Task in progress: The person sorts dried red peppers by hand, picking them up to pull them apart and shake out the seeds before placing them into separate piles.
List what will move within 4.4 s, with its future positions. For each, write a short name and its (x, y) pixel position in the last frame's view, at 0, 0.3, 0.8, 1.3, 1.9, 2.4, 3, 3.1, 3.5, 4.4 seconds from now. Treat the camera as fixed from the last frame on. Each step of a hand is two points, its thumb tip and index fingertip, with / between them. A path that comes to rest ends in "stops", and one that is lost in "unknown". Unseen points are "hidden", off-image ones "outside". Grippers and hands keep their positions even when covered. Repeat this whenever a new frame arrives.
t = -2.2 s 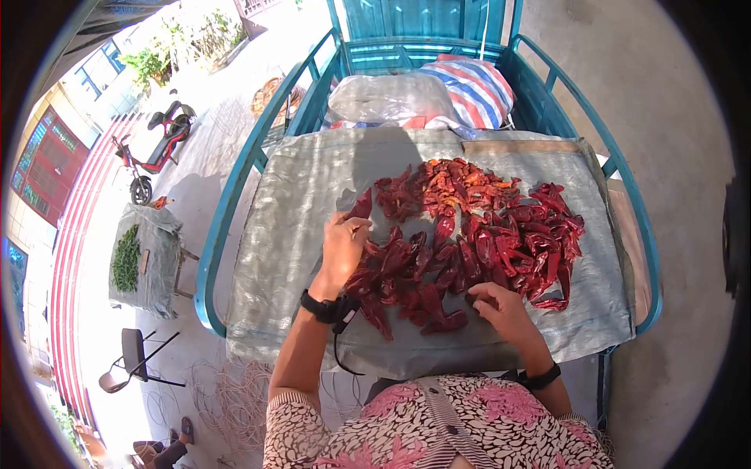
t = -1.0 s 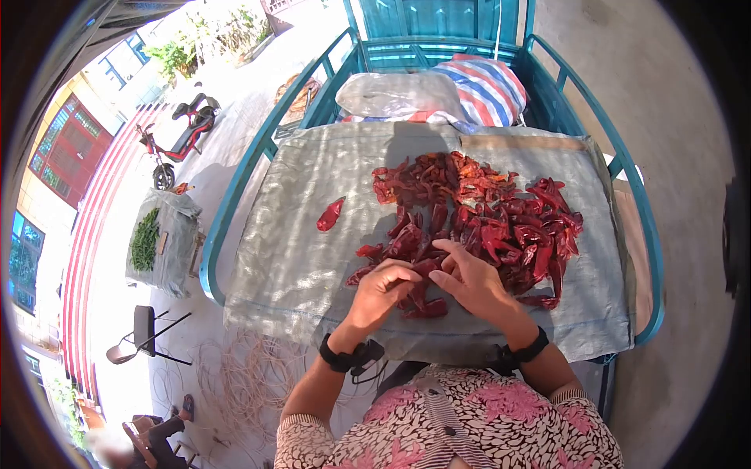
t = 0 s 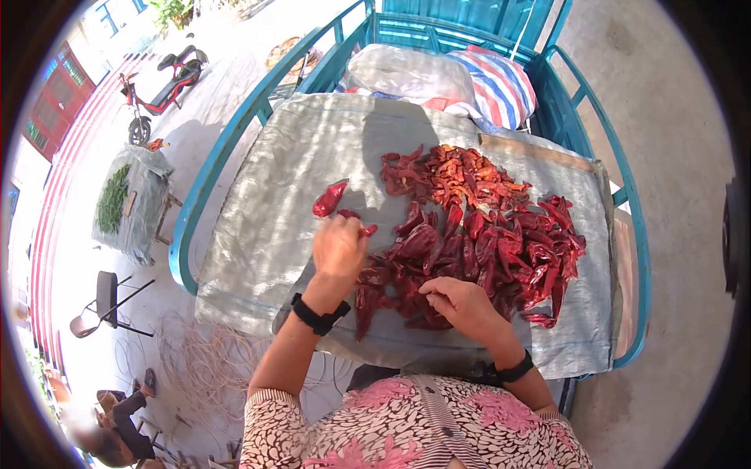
glossy dried red pepper: (356, 223) (326, 230) stops
dried red pepper: hidden hidden (392, 222) (344, 222) stops
tapered dried red pepper: hidden hidden hidden (376, 275) (374, 269) (372, 265) (364, 241) (365, 232) stops
left hand: (367, 242)/(363, 221) (397, 227)/(394, 214) (385, 236)/(382, 229) (354, 275)/(360, 252) (375, 281)/(392, 257) (362, 278)/(372, 273) (356, 261)/(350, 242) (359, 271)/(356, 251) (377, 299)/(364, 274) (362, 318)/(346, 294)
right hand: (431, 299)/(424, 290) (438, 289)/(431, 276) (497, 321)/(504, 296) (425, 425)/(429, 420) (444, 411)/(468, 408) (428, 313)/(427, 289) (430, 248)/(430, 215) (427, 241)/(422, 209) (427, 260)/(421, 238) (451, 305)/(444, 278)

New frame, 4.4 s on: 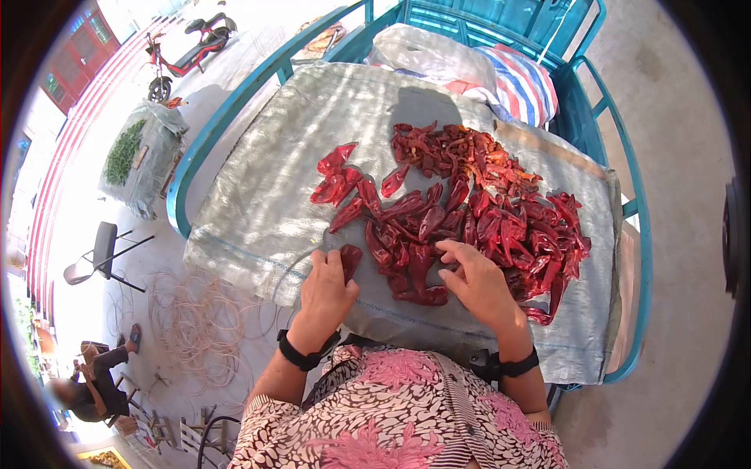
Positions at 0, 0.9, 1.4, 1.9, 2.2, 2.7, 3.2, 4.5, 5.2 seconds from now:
long dried red pepper: (349, 260) (344, 215) (344, 215) (344, 215) (344, 215) hidden hidden hidden hidden
small dried red pepper: (394, 181) (394, 181) (394, 181) (394, 181) (394, 181) (394, 181) (394, 160) (378, 158) (378, 158)
dried red pepper: hidden (390, 243) (393, 246) (374, 222) (385, 238) (374, 164) hidden hidden hidden
dark dried red pepper: hidden hidden hidden hidden hidden hidden hidden (455, 194) (429, 213)
left hand: (350, 280)/(338, 252) (366, 256)/(374, 247) (373, 246)/(377, 237) (348, 234)/(363, 207) (373, 253)/(379, 226) (382, 183)/(389, 160) (395, 172)/(397, 146) (439, 218)/(446, 201) (403, 230)/(414, 215)
right hand: (445, 276)/(441, 245) (419, 263)/(413, 248) (408, 257)/(408, 240) (384, 244)/(378, 228) (404, 247)/(411, 221) (430, 250)/(433, 223) (440, 247)/(442, 223) (460, 233)/(467, 209) (459, 196)/(453, 193)

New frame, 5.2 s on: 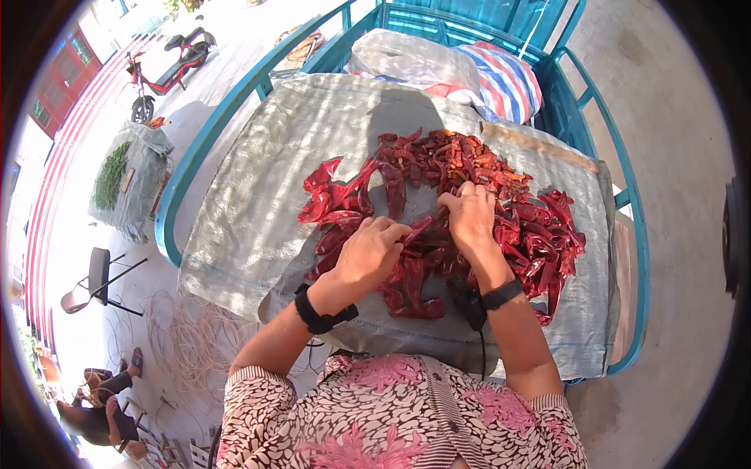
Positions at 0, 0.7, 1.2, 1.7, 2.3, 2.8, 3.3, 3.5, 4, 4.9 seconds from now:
dark dried red pepper: (420, 226) (413, 221) (394, 213) (394, 213) hidden hidden hidden hidden hidden hidden
dark dried red pepper: hidden hidden hidden (420, 217) (391, 192) stops
slender dried red pepper: hidden hidden hidden hidden (409, 246) (391, 234) (391, 234) (391, 234) (391, 234) hidden
shiny dried red pepper: hidden hidden hidden hidden hidden hidden (406, 250) (380, 223) (345, 219) (345, 219)
dried red pepper: hidden hidden hidden hidden hidden hidden hidden (406, 275) (417, 265) (398, 257)
left hand: (396, 247)/(405, 230) (398, 234)/(395, 226) (379, 237)/(373, 210) (384, 254)/(392, 237) (388, 242)/(392, 238) (366, 236)/(365, 219) (385, 262)/(389, 244) (368, 246)/(358, 237) (412, 285)/(403, 264) (392, 277)/(382, 243)
right hand: (450, 206)/(443, 203) (433, 219)/(438, 197) (430, 243)/(427, 231) (440, 230)/(436, 220) (416, 251)/(417, 234) (394, 262)/(405, 247) (407, 248)/(407, 239) (431, 256)/(436, 244) (433, 270)/(436, 247) (412, 258)/(409, 244)

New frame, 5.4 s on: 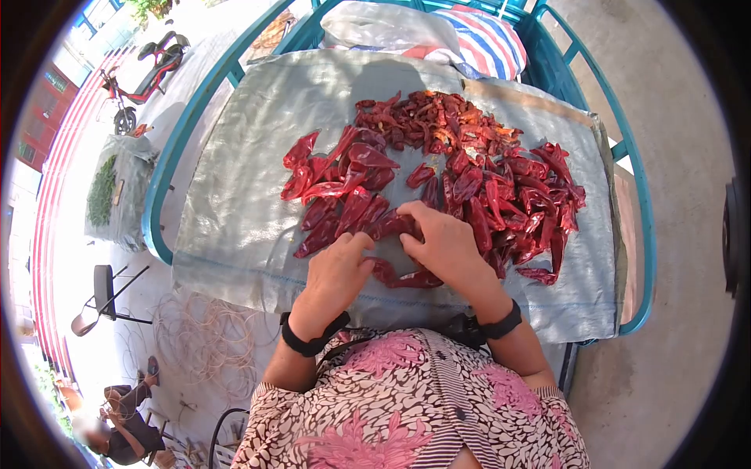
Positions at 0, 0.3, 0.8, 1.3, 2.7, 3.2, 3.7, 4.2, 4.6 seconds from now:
dried red pepper: (395, 224) (349, 181) hidden hidden hidden hidden hidden hidden hidden
short dried red pepper: (381, 270) (384, 260) (380, 209) hidden hidden hidden hidden hidden hidden
tapered dark dried red pepper: (417, 279) (417, 279) (418, 278) (385, 227) hidden hidden hidden hidden hidden
dark dried red pepper: hidden hidden hidden hidden (432, 192) (429, 202) (432, 208) (394, 206) (393, 202)
left hand: (368, 263)/(367, 246) (372, 266)/(372, 249) (387, 238)/(367, 190) (384, 248)/(373, 220) (390, 253)/(387, 236) (394, 240)/(390, 237) (399, 250)/(397, 246) (396, 227)/(383, 195) (396, 245)/(391, 209)
right hand: (401, 238)/(404, 209) (401, 239)/(399, 219) (440, 282)/(428, 260) (434, 232)/(426, 212) (420, 239)/(415, 234) (448, 204)/(440, 188) (443, 197)/(434, 188) (428, 211)/(423, 194) (423, 184)/(420, 172)

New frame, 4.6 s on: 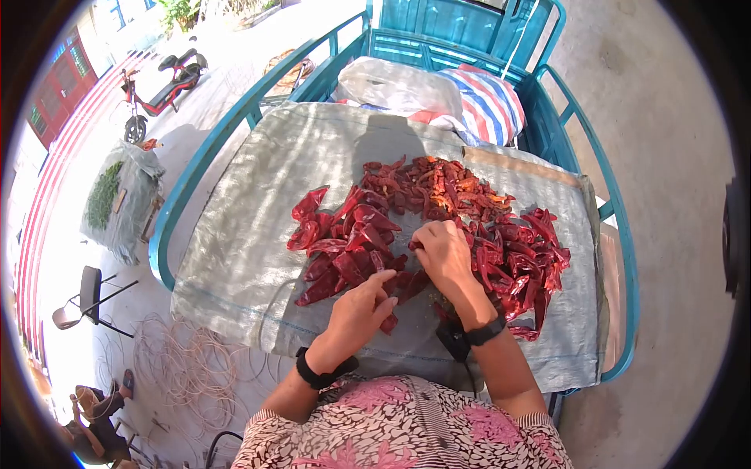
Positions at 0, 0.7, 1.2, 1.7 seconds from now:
wrinkled dried red pepper: hidden (446, 239) (408, 282) (409, 249)
left hand: (392, 302)/(391, 270) (401, 299)/(392, 267) (403, 291)/(398, 278) (400, 299)/(397, 270)
right hand: (420, 248)/(418, 237) (447, 236)/(449, 230) (425, 297)/(424, 286) (447, 271)/(442, 264)

